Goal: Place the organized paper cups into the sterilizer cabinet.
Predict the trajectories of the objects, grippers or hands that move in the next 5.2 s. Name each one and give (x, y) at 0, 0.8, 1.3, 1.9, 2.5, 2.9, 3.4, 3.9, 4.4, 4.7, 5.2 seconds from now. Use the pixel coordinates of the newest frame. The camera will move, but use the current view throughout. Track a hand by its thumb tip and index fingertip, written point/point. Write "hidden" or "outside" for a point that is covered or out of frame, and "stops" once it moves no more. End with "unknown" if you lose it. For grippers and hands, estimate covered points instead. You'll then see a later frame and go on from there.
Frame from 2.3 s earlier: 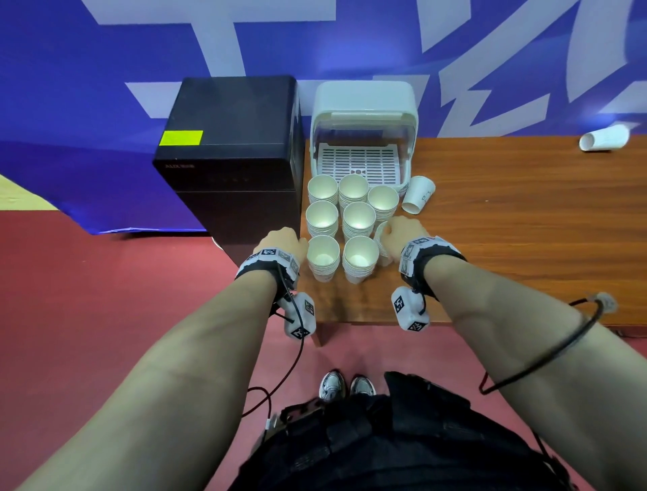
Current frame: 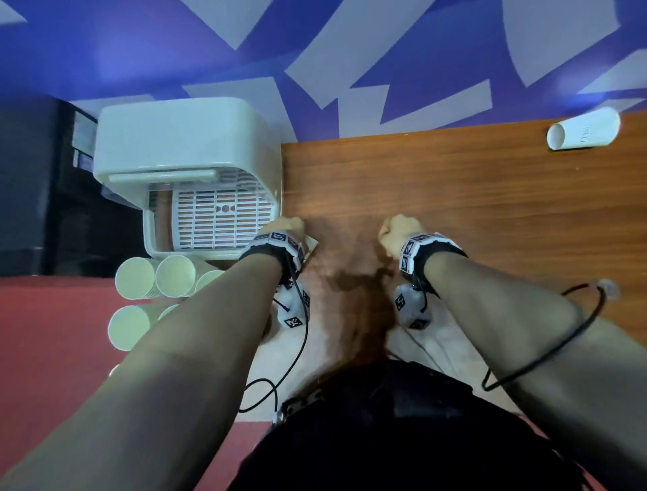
single white paper cup: (307, 246) (439, 235) (523, 174) (529, 152) (483, 189) (352, 284) (214, 362) (214, 370) (218, 360) (218, 359) hidden
single white HELLO paper cup: (583, 131) (583, 131) (583, 131) (574, 131) (569, 154) (415, 227) (241, 321) (208, 302) (196, 298) (205, 305) hidden
left hand: (301, 242)/(294, 234) (422, 234)/(417, 227) (505, 178)/(499, 175) (528, 159)/(515, 153) (476, 196)/(464, 192) (336, 288)/(327, 283) (189, 373)/(185, 365) (200, 371)/(193, 363) (218, 370)/(210, 367) (206, 363)/(203, 365) (144, 318)/(154, 320)
right hand: (389, 236)/(384, 246) (530, 267)/(533, 281) (611, 168)/(603, 177) (604, 138)/(599, 138) (601, 151)/(585, 144) (432, 229)/(420, 219) (249, 324)/(246, 314) (213, 303)/(213, 293) (203, 303)/(202, 299) (216, 309)/(203, 299) (230, 266)/(234, 268)

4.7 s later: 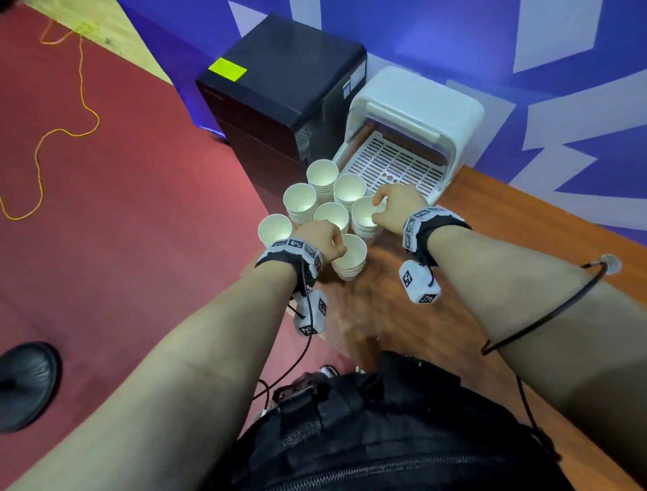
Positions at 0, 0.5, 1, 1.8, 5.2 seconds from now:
stack of paper cups: (367, 221) (367, 221) (367, 221) (375, 222) (425, 155)
left hand: (343, 247)/(338, 248) (333, 190)/(332, 198) (333, 173)/(330, 182) (373, 203)/(367, 200) (406, 166)/(401, 171)
right hand: (378, 217)/(374, 205) (409, 196)/(405, 201) (413, 212)/(408, 219) (386, 222)/(393, 230) (403, 178)/(410, 174)

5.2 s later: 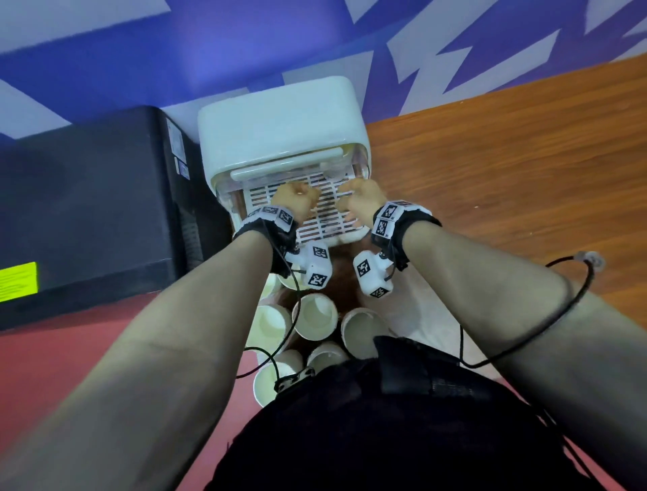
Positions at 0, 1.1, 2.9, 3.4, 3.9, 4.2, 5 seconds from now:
stack of paper cups: hidden (307, 270) (303, 182) (301, 180) stops
left hand: (320, 190)/(319, 197) (286, 256)/(287, 252) (286, 189)/(286, 192) unknown
right hand: (332, 207)/(332, 195) (324, 266)/(328, 266) (315, 199)/(310, 187) unknown

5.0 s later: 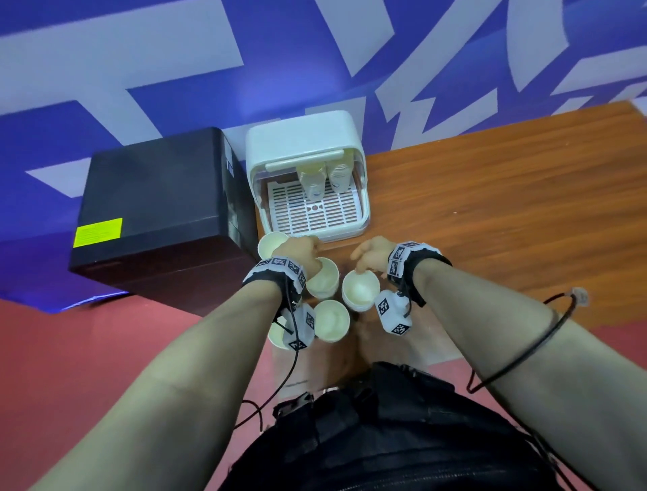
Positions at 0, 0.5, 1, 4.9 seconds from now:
stack of paper cups: (361, 290) (361, 289) (378, 230) (284, 185)
left hand: (313, 259)/(318, 251) (335, 259)/(334, 250) (374, 218)/(361, 229) (291, 209)/(296, 213)
right hand: (359, 271)/(353, 260) (368, 280)/(366, 284) (389, 224)/(387, 223) (334, 201)/(336, 204)

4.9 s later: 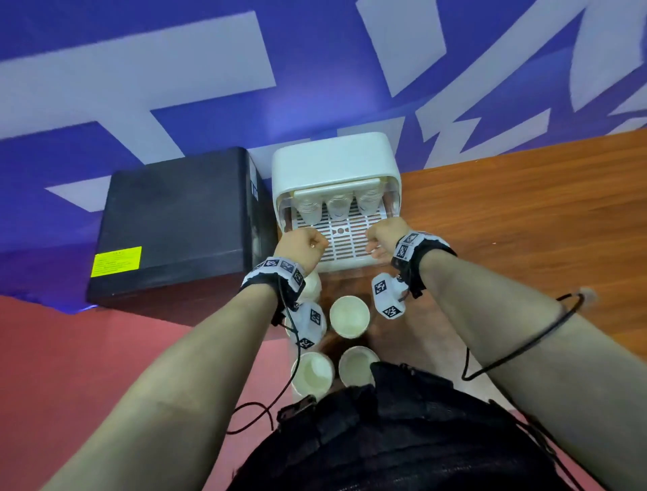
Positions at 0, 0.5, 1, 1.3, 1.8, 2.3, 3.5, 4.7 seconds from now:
stack of paper cups: (350, 317) (352, 320) (365, 309) (373, 260) (358, 217) (361, 213) (374, 210) (376, 213)
stack of paper cups: (358, 366) (358, 366) (358, 366) (358, 366) (358, 366) (358, 366) (358, 366) (374, 368)
left hand: (320, 242)/(325, 246) (337, 314)/(335, 305) (350, 299)/(348, 293) (357, 245)/(352, 252) (350, 215)/(343, 224) (355, 214)/(355, 225) (368, 216)/(360, 227) (358, 357)/(354, 355)
right hand: (367, 234)/(367, 236) (355, 315)/(367, 316) (374, 306)/(376, 309) (391, 258)/(393, 263) (369, 218)/(373, 220) (366, 219)/(371, 219) (384, 217)/(387, 220) (385, 364)/(387, 361)

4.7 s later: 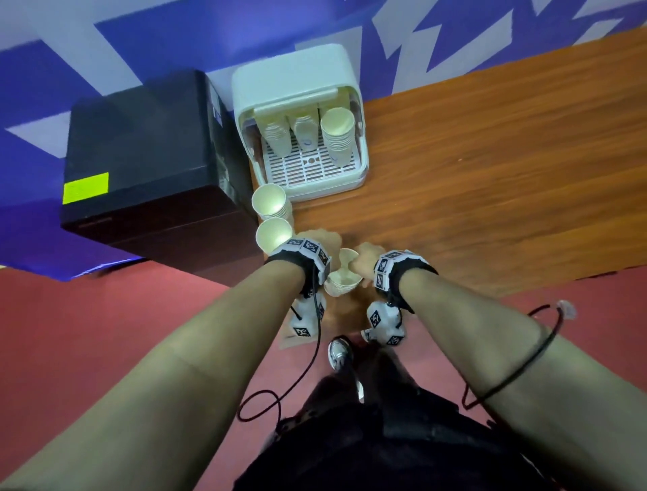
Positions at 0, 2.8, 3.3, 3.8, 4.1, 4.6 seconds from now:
stack of paper cups: (343, 272) (311, 139) stops
stack of paper cups: (271, 202) (271, 202) (268, 200) (272, 201) (269, 185) (272, 147)
left hand: (326, 259)/(322, 259) (257, 172)/(259, 182) (258, 208)/(257, 217) (265, 208)/(264, 213) (259, 189)/(257, 194) (268, 155)/(268, 168)
right hand: (352, 264)/(355, 266) (303, 170)/(316, 185) (275, 193)/(293, 200) (279, 197)/(289, 207) (273, 178)/(284, 191) (282, 153)/(286, 160)

